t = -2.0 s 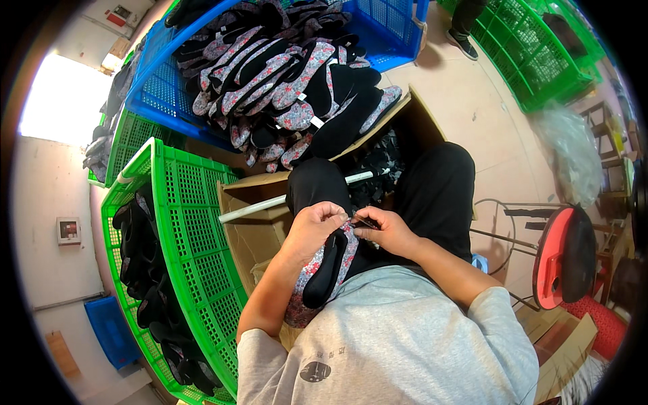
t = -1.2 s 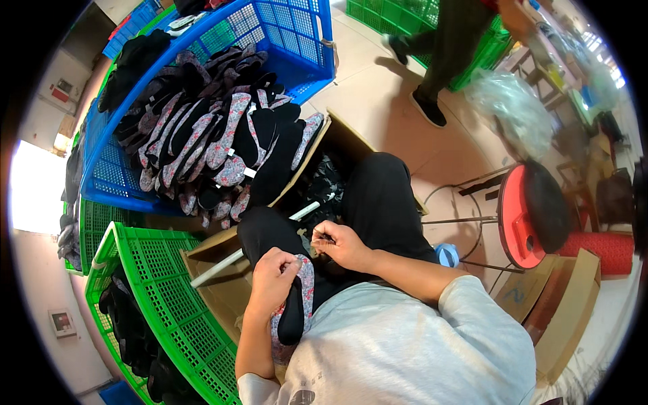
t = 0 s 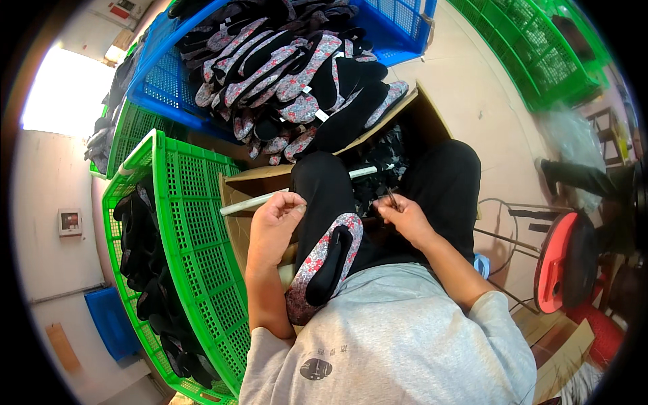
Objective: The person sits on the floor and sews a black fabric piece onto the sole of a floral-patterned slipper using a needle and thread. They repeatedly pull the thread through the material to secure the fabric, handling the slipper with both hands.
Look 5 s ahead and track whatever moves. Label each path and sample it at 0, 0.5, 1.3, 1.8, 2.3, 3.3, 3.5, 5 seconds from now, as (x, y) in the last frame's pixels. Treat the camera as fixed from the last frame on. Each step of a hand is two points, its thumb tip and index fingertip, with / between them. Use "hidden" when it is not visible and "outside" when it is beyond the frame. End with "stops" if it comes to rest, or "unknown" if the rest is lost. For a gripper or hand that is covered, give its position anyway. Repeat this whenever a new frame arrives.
floral and black slipper: (325, 266) (325, 268) (339, 241) (359, 233) (346, 240) (355, 253) (370, 238) (335, 232)
small dark thread snips: (393, 199) (364, 226) hidden hidden hidden (355, 210) hidden (368, 217)
left hand: (302, 209)/(302, 204) (311, 207)/(309, 203) (332, 202)/(329, 168) (332, 190)/(337, 178) (321, 206)/(330, 198) (329, 239)/(359, 222) (355, 224)/(373, 205) (317, 223)/(309, 218)
right hand: (379, 208)/(378, 204) (353, 243)/(358, 210) (347, 189)/(346, 163) (358, 181)/(357, 170) (358, 209)/(352, 203) (347, 228)/(341, 224) (361, 211)/(351, 208) (356, 230)/(351, 220)

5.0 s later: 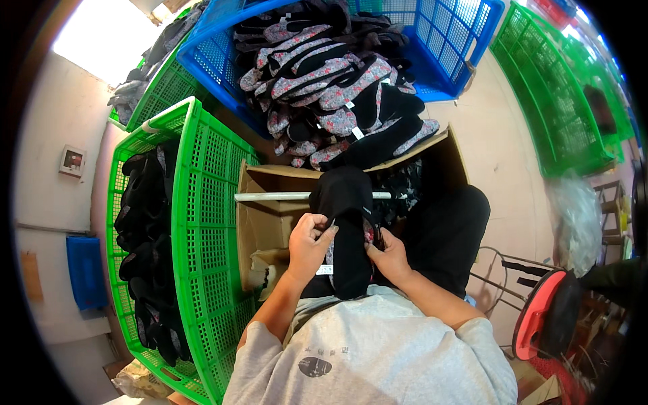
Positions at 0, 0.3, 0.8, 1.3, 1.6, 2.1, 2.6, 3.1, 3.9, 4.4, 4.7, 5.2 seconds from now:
floral and black slipper: (349, 243) (351, 243) (351, 246) (342, 228) (305, 200) (307, 203) (325, 221) (328, 224) (331, 233) stops
small dark thread snips: (380, 237) (382, 239) (383, 243) (394, 230) (398, 229) (399, 227) (389, 225) (392, 233) (392, 237) (383, 231) (381, 231) (377, 232)
left hand: (333, 231)/(327, 224) (332, 241)/(324, 236) (321, 241)/(317, 239) (319, 224)/(318, 219) (273, 200)/(277, 205) (278, 204)/(281, 205) (299, 219)/(290, 214) (361, 238)/(369, 225) (364, 225)/(362, 224) (364, 220)/(363, 220) stops
right hand: (366, 246)/(364, 236) (366, 246)/(366, 237) (369, 248)/(371, 245) (381, 232)/(379, 234) (384, 229)/(384, 231) (382, 227)/(381, 219) (368, 233)/(370, 218) (372, 241)/(373, 227) (384, 247)/(377, 229) (386, 244)/(382, 226) (384, 245)/(379, 226) (381, 241)/(378, 226)

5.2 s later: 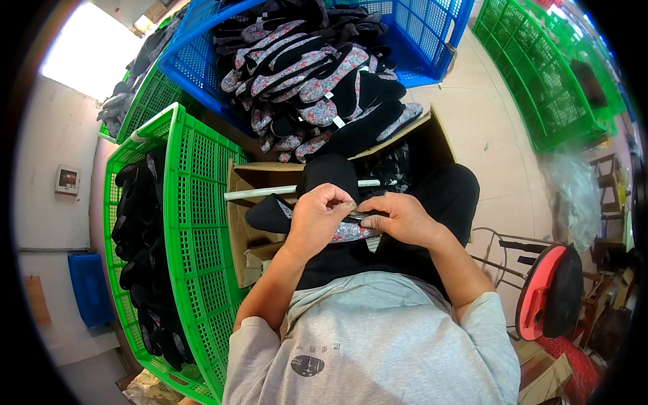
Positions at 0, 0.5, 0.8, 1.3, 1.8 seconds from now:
small dark thread snips: (361, 216) (368, 212) (380, 210) (364, 214) (382, 199)
left hand: (350, 204)/(349, 204) (350, 201)/(348, 200) (345, 194)/(350, 189) stops
right hand: (366, 225)/(362, 210) (369, 220)/(365, 208) (371, 224)/(367, 208) (357, 221)/(359, 215) (380, 205)/(378, 196)

